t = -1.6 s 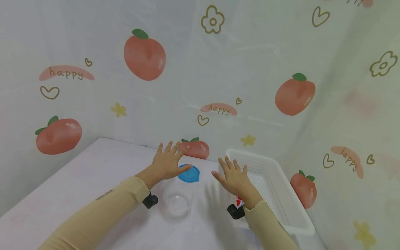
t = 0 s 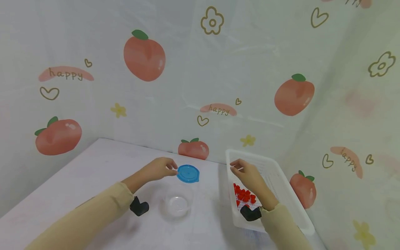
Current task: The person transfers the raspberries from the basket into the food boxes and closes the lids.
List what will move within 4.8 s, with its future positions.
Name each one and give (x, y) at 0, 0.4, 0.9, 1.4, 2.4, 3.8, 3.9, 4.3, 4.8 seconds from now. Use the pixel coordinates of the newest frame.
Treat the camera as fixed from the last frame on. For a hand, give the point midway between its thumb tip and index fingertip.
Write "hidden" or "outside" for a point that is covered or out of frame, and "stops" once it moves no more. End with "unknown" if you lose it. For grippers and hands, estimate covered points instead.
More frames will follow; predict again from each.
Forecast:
left hand: (174, 173) (170, 178) (168, 185) (168, 188) stops
right hand: (230, 168) (240, 170) (246, 174) (249, 183) (252, 197) (253, 206) (253, 206) (253, 206) (254, 195)

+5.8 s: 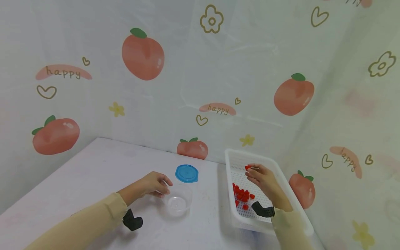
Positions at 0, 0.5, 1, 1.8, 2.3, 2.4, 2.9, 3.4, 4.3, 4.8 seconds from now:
red raspberry: (248, 167) (233, 164) (213, 171) (194, 187) (190, 191) (189, 193) (188, 193) (178, 211) stops
right hand: (248, 169) (233, 165) (211, 174) (191, 189) (188, 192) (187, 193) (186, 195) (186, 195) (186, 195) (189, 186)

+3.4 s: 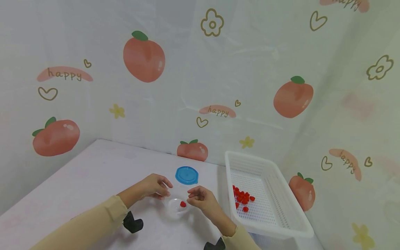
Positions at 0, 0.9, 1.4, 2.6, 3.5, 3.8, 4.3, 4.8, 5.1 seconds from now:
right hand: (186, 197) (186, 197) (190, 187) (249, 156) (258, 177) (254, 183) (250, 196) (252, 203) (251, 204)

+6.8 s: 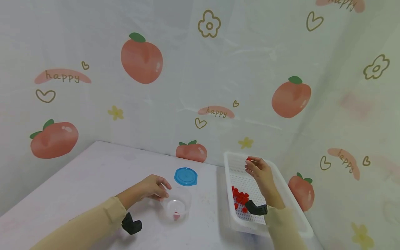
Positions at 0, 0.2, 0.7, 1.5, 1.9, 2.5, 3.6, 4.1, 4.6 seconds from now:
red raspberry: (249, 159) (243, 157) (222, 164) (195, 190) (190, 197) (188, 200) (183, 204) stops
right hand: (247, 161) (240, 159) (219, 166) (191, 192) (186, 198) (183, 202) (183, 203) (183, 201) (191, 189)

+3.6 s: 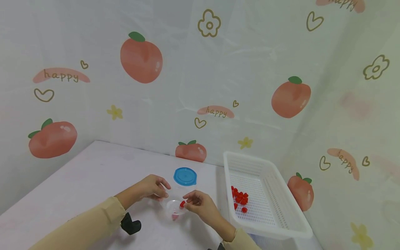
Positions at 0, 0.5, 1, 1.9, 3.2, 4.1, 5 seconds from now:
red raspberry: (246, 195) (246, 195) (246, 195) (246, 195) (246, 195) (247, 197) (250, 174)
right hand: (182, 203) (182, 201) (190, 189) (244, 156) (245, 185) (245, 201) (248, 176)

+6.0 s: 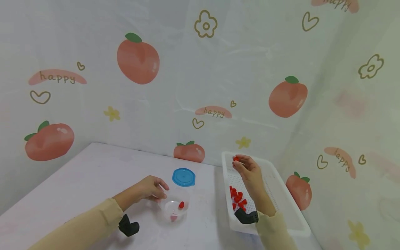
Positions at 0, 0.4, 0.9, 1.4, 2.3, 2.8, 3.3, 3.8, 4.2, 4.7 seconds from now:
red raspberry: (236, 159) (225, 163) (210, 174) (196, 186) (188, 201) (187, 201) (179, 211) stops
right hand: (234, 160) (222, 165) (206, 175) (191, 188) (183, 202) (182, 203) (182, 204) (182, 203) (182, 199) (185, 193)

